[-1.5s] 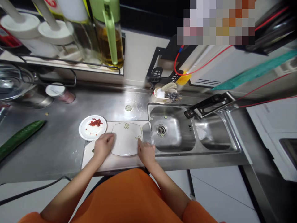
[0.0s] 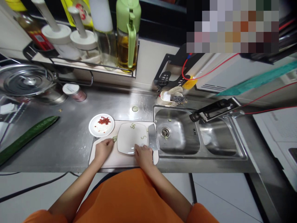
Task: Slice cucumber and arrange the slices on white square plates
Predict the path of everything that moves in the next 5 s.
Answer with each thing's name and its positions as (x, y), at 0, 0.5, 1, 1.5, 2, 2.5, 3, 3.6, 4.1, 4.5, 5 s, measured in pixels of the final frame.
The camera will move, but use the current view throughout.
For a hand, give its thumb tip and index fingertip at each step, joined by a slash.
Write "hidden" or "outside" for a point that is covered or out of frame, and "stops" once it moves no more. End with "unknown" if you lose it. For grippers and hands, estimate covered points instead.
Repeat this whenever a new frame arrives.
thin cucumber slice: (115, 139) (114, 139) (125, 141) (138, 144) (144, 144) (144, 140) (144, 137) stops
left hand: (112, 140)/(114, 142) (113, 141)/(114, 139) (123, 141)/(123, 141) (137, 140)/(137, 139) (142, 141)/(142, 143) (143, 138)/(142, 136) stops
right hand: (137, 149)/(135, 146) (136, 150)/(134, 146) (135, 145)/(133, 144) (142, 143)/(140, 145) (146, 143)/(144, 145) (147, 141)/(144, 142) (146, 139)/(145, 141) (147, 140)/(145, 141) (145, 141)/(144, 141) stops

